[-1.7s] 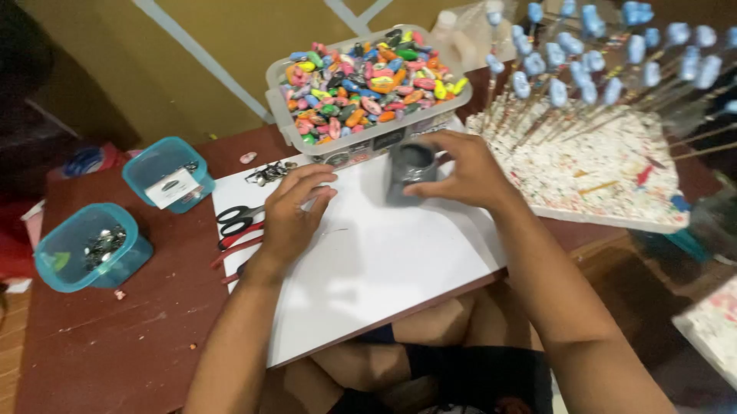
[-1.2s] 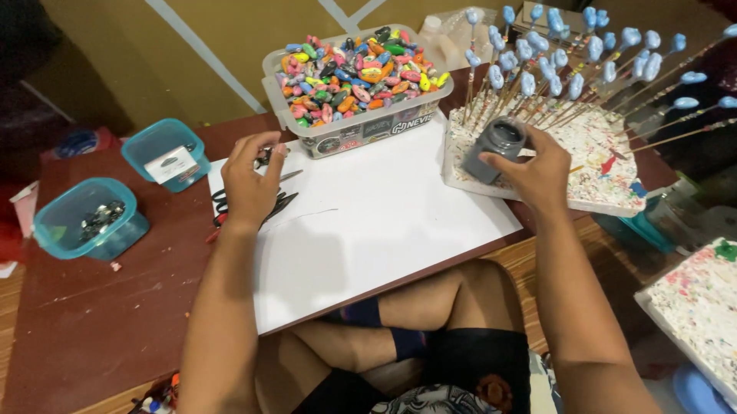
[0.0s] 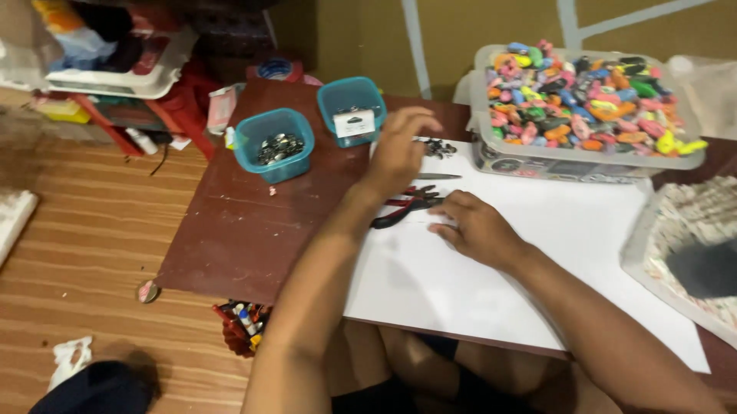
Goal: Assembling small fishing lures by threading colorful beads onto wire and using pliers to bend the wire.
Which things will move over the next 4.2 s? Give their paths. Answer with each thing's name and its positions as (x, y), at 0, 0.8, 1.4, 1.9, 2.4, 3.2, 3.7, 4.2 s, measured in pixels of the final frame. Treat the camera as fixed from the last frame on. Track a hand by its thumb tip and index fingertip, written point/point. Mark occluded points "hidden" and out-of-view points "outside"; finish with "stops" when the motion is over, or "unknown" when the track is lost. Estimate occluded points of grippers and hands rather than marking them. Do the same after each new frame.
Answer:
teal tub with white label card: (351, 110) (361, 104) (361, 106) (425, 105) (491, 183) (497, 203) (506, 201) (495, 161)
small metal swivel with spinner blade: hidden hidden hidden hidden hidden (490, 207) (508, 189) (533, 164)
left hand: (414, 147)/(439, 131) (361, 127)/(365, 94) (360, 136)/(361, 113) (371, 129)/(400, 117) (434, 178)/(474, 185) (441, 200)/(488, 205) (439, 199)/(486, 202) (417, 167)/(461, 156)
right hand: (436, 228)/(435, 214) (455, 219)/(457, 218) (458, 221)/(457, 214) (496, 182)/(509, 159) (511, 185)/(511, 178) (495, 217)/(499, 208) (508, 197)/(515, 198) (545, 166)/(545, 167)

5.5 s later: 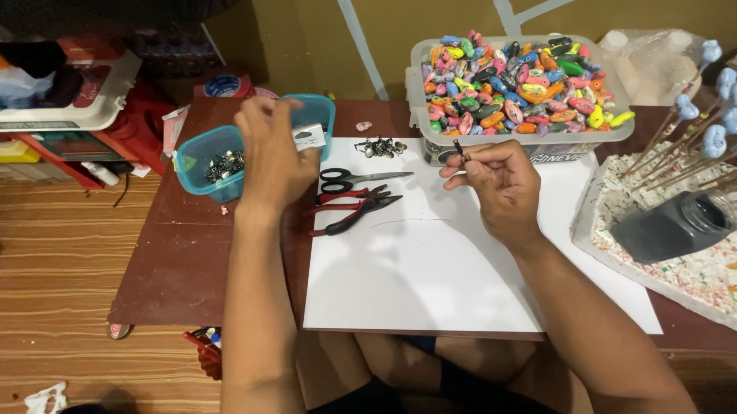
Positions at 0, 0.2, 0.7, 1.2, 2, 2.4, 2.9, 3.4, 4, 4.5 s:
red and black handled cutting pliers: (351, 198) (351, 198) (351, 198) (351, 198) (379, 180) (392, 181) (388, 182) (341, 174) (308, 172) (311, 176)
red-handled needle-nose pliers: (359, 212) (359, 212) (359, 212) (359, 212) (359, 212) (359, 212) (359, 212) (350, 213) (343, 214) (408, 193)
small metal swivel with spinner blade: (461, 153) (454, 152) (459, 151) (456, 158) (440, 176) (452, 167) (444, 172) (417, 161) (385, 148) (388, 163)
left hand: (308, 148)/(299, 105) (334, 154)/(336, 124) (329, 153)/(308, 121) (347, 184)/(342, 173) (396, 176)/(385, 194) (401, 185)/(406, 181) (404, 195)/(406, 195) (391, 171)/(381, 177) (358, 167)/(348, 172) (362, 168)/(346, 172)
right hand: (473, 162)/(471, 155) (468, 162)/(468, 155) (477, 154)/(473, 153) (471, 161)/(474, 155) (446, 177)/(451, 177) (466, 172)/(468, 174) (451, 177)/(457, 179) (448, 172)/(448, 168) (388, 204)/(388, 195) (457, 163)/(454, 155)

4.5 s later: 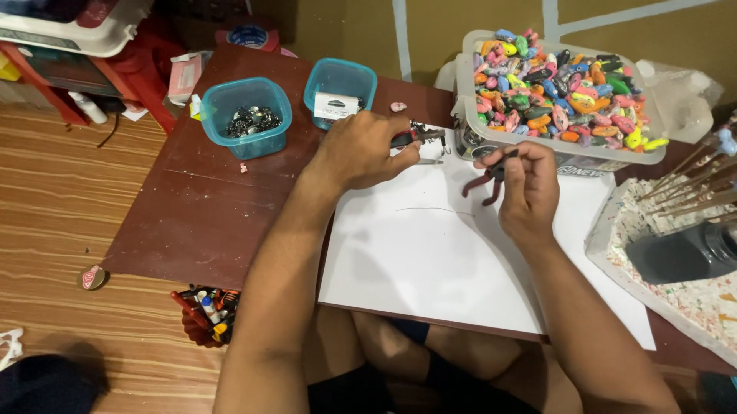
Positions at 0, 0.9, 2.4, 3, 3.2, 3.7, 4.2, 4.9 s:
red and black handled cutting pliers: (410, 137) (416, 136) (446, 140) (454, 142) (452, 141) (435, 132) (443, 137) (432, 131)
red-handled needle-nose pliers: (495, 175) (513, 184) (481, 190) (496, 199) (484, 193) (491, 201) (488, 201) (498, 202)
small metal swivel with spinner blade: (443, 145) (442, 149) (470, 150) (476, 152) (472, 149) (462, 145) (466, 150) (456, 145)
left hand: (417, 145)/(395, 147) (418, 148)/(392, 151) (450, 151)/(421, 160) (456, 151)/(430, 159) (454, 151)/(429, 156) (441, 140)/(412, 146) (447, 148)/(419, 153) (435, 141)/(408, 146)
right hand: (514, 157)/(511, 149) (497, 193)/(485, 178) (478, 200)/(479, 151) (493, 200)/(488, 154) (476, 208)/(481, 154) (485, 210)/(480, 160) (482, 209)/(475, 162) (496, 216)/(483, 168)

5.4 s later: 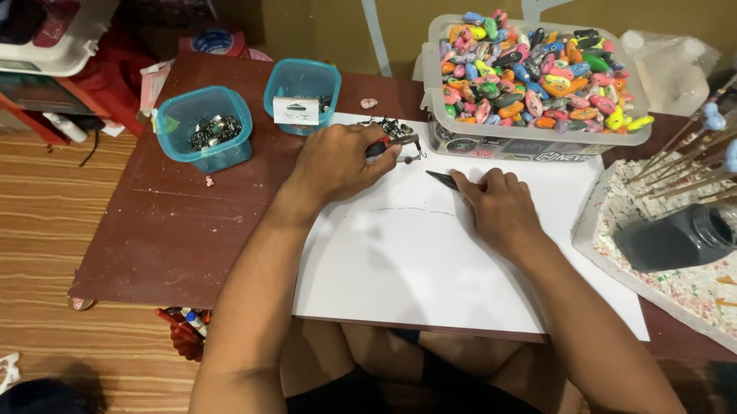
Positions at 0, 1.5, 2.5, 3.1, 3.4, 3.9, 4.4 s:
red and black handled cutting pliers: (385, 144) (386, 167) stops
small metal swivel with spinner blade: (418, 151) (448, 180) (416, 155) (429, 171) (430, 174) hidden hidden
thin wire piece: (413, 209) (413, 209) (393, 218) (443, 171) stops
left hand: (396, 147)/(374, 157) (437, 173)/(452, 164) (413, 158)/(418, 141) (424, 167)/(434, 148) stops
right hand: (467, 196)/(454, 179) (457, 183)/(456, 185) (404, 219)/(410, 215) (456, 178)/(459, 177) (460, 176)/(459, 168) stops

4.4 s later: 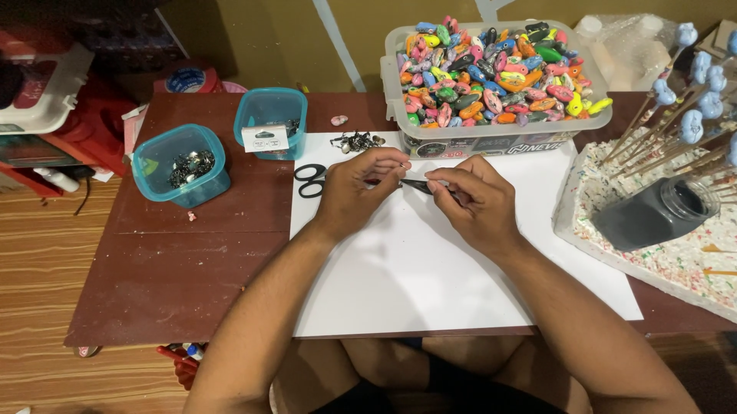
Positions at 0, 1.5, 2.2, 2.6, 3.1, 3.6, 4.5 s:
small metal swivel with spinner blade: hidden hidden hidden (434, 196) (421, 201) (422, 193) (433, 196)
thin wire piece: (418, 174) hidden (436, 178) (437, 184) (430, 186) (429, 185) (446, 181)
left hand: (401, 173)/(406, 160) (415, 192)/(423, 180) (422, 192)/(420, 174) (416, 182)/(422, 189) (421, 189)/(422, 187) (421, 187)/(420, 186) (435, 189)/(433, 181)
right hand: (431, 182)/(427, 175) (437, 195)/(426, 183) (436, 187)/(434, 177) (438, 187)/(438, 180) (432, 193)/(430, 187) (433, 189)/(430, 181) (446, 187)/(445, 174)

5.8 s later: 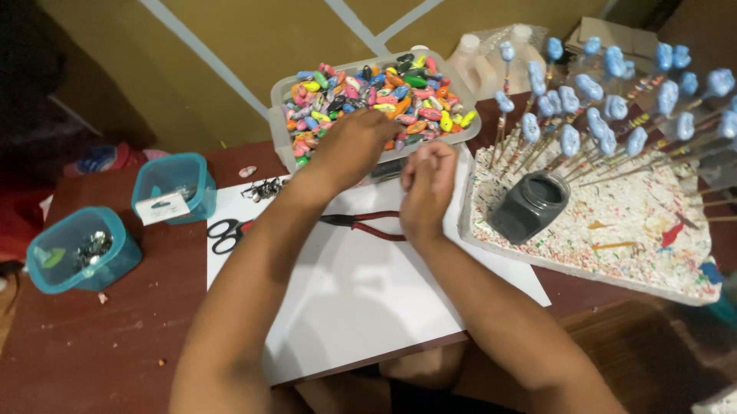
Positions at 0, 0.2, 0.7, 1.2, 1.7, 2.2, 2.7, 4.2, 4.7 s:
black-handled scissors: (227, 235) (227, 235) (227, 235) (227, 235) (227, 235) (227, 235) (227, 235) (257, 213) (221, 195)
small metal swivel with spinner blade: (401, 195) (415, 190) (402, 195) (388, 201) (374, 207) hidden hidden (336, 234) (333, 236)
thin wire piece: hidden hidden hidden hidden hidden (343, 186) (327, 195) (296, 248) (294, 252)
pink lure bead: hidden hidden (394, 112) (351, 140) (301, 183) (261, 179) (236, 178) hidden hidden
left hand: (391, 133)/(397, 135) (392, 138)/(391, 143) (388, 122)/(393, 108) (350, 150)/(349, 124) (296, 189)/(292, 166) (256, 189)/(254, 166) (241, 184)/(237, 163) (235, 242)/(230, 228) (185, 221)/(195, 224)
right hand: (426, 150)/(425, 148) (449, 135)/(448, 135) (445, 136)/(444, 133) (429, 138)/(431, 135) (376, 170)/(372, 164) (349, 190)/(347, 187) (336, 204)/(333, 201) (319, 241)/(315, 238) (317, 243)/(311, 242)

